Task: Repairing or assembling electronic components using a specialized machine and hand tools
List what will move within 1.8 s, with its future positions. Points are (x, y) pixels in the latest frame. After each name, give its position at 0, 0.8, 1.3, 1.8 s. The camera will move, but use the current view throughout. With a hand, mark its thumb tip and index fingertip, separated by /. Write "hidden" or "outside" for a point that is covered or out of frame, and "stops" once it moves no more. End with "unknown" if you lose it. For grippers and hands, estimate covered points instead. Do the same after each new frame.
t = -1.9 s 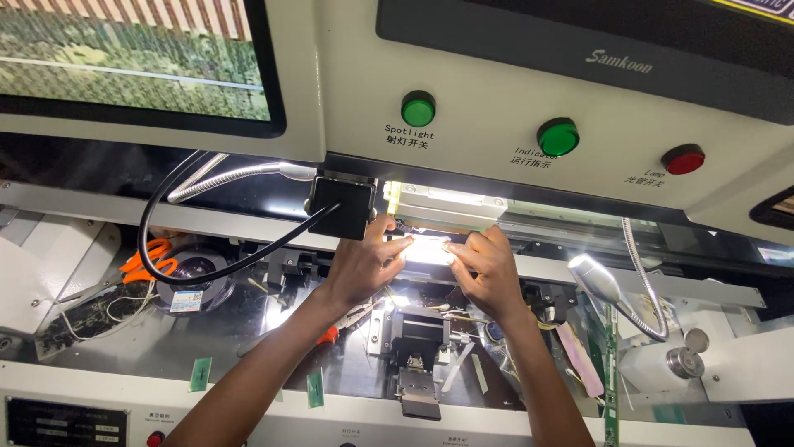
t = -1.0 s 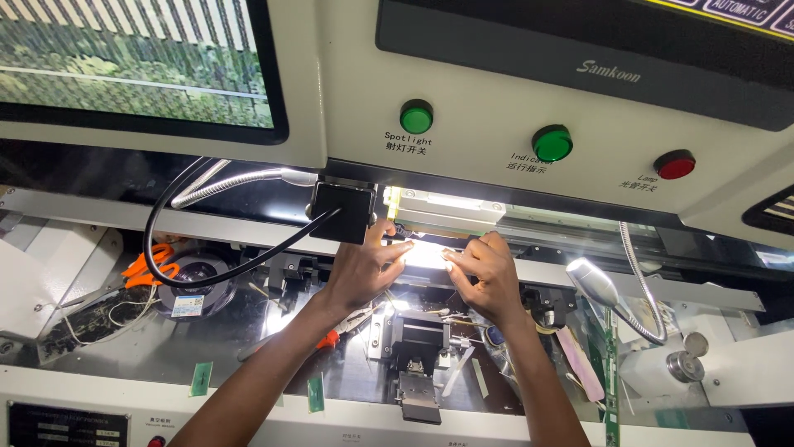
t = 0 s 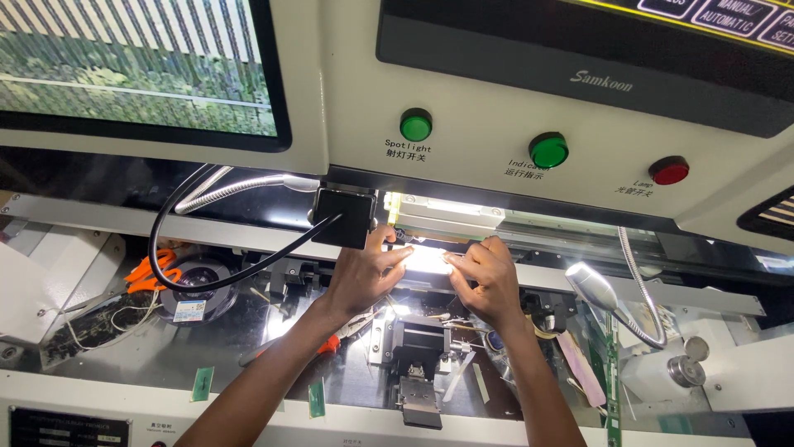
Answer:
black LCD glass panel: (254, 211) (253, 213) (195, 207) (195, 207)
left hand: (402, 262)/(414, 254) (401, 265)/(413, 256) (401, 289)/(408, 276) (223, 323)/(243, 323)
right hand: (450, 267)/(441, 258) (455, 265)/(444, 255) (463, 267)/(457, 255) (491, 221)/(493, 208)

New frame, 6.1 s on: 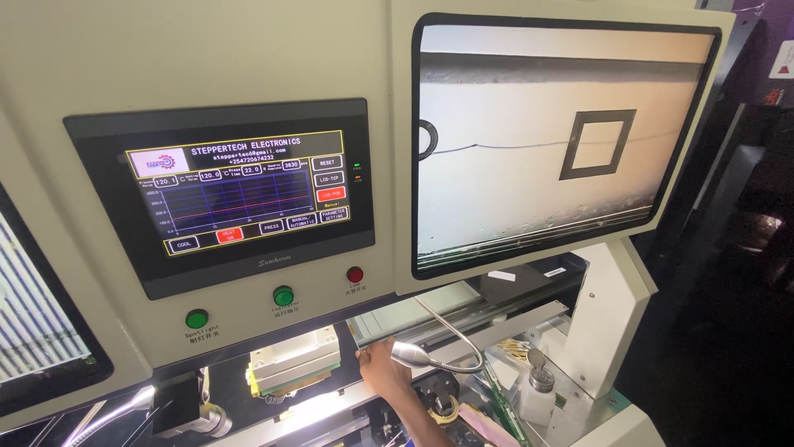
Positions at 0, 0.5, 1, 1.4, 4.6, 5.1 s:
black LCD glass panel: (130, 416) (131, 415) (137, 417) outside (144, 430) (141, 428)

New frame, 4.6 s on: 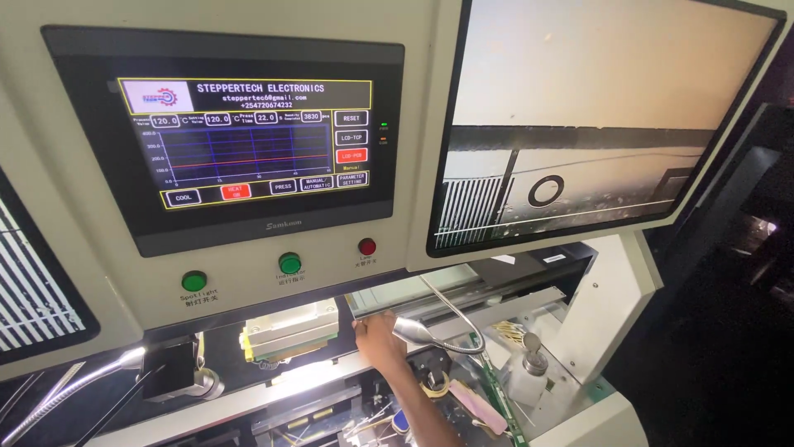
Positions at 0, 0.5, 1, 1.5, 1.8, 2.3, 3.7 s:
black LCD glass panel: (124, 387) (121, 385) (98, 405) stops

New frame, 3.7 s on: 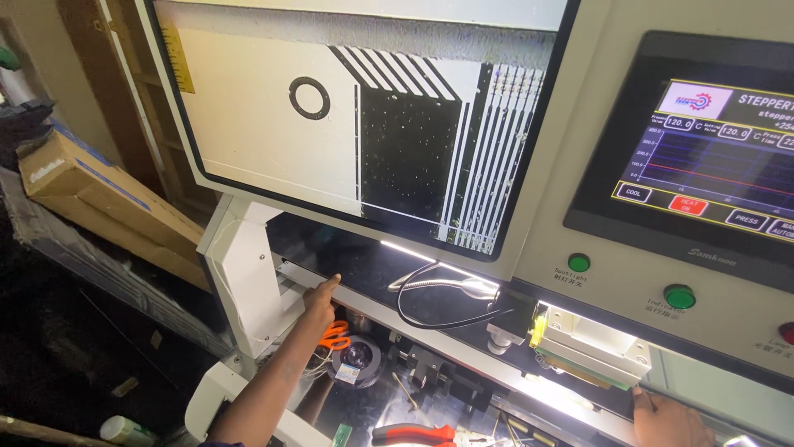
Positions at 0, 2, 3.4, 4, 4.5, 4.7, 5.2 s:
right hand: (639, 386)/(646, 401) (664, 387)/(657, 398) (589, 383)/(606, 408) (579, 384)/(595, 396) (586, 385)/(592, 397) (584, 382)/(580, 368) (590, 392)/(583, 376)

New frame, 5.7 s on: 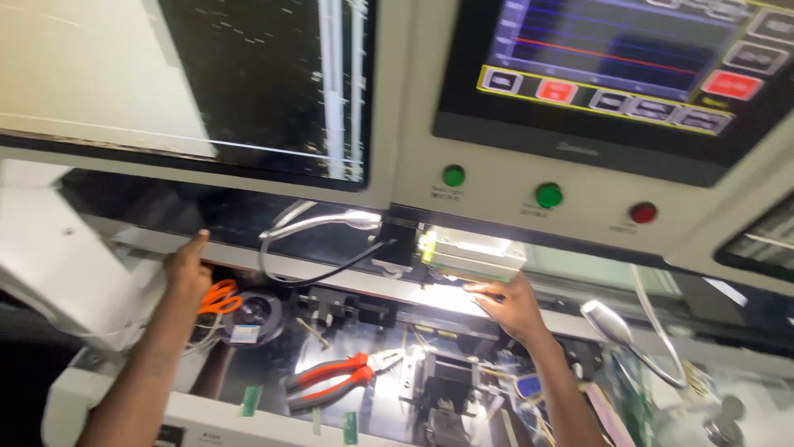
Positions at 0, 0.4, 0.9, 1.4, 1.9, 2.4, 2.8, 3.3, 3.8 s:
black LCD glass panel: (316, 240) (309, 237) (343, 245) (317, 247) (309, 243) (311, 243) (311, 243) (307, 242) (303, 241)
right hand: (472, 298)/(466, 287) (511, 281)/(516, 280) (531, 281)/(543, 282) (529, 281)/(528, 294) (525, 285)/(525, 298) (524, 282)/(524, 300) (524, 283)/(526, 297) (523, 283)/(522, 308) (523, 284)/(521, 306)

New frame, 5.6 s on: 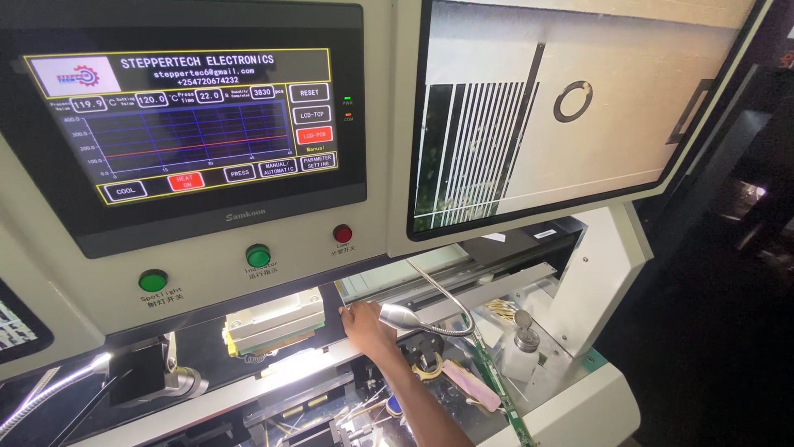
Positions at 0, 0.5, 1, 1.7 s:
black LCD glass panel: (105, 387) (102, 390) (99, 391) (68, 413)

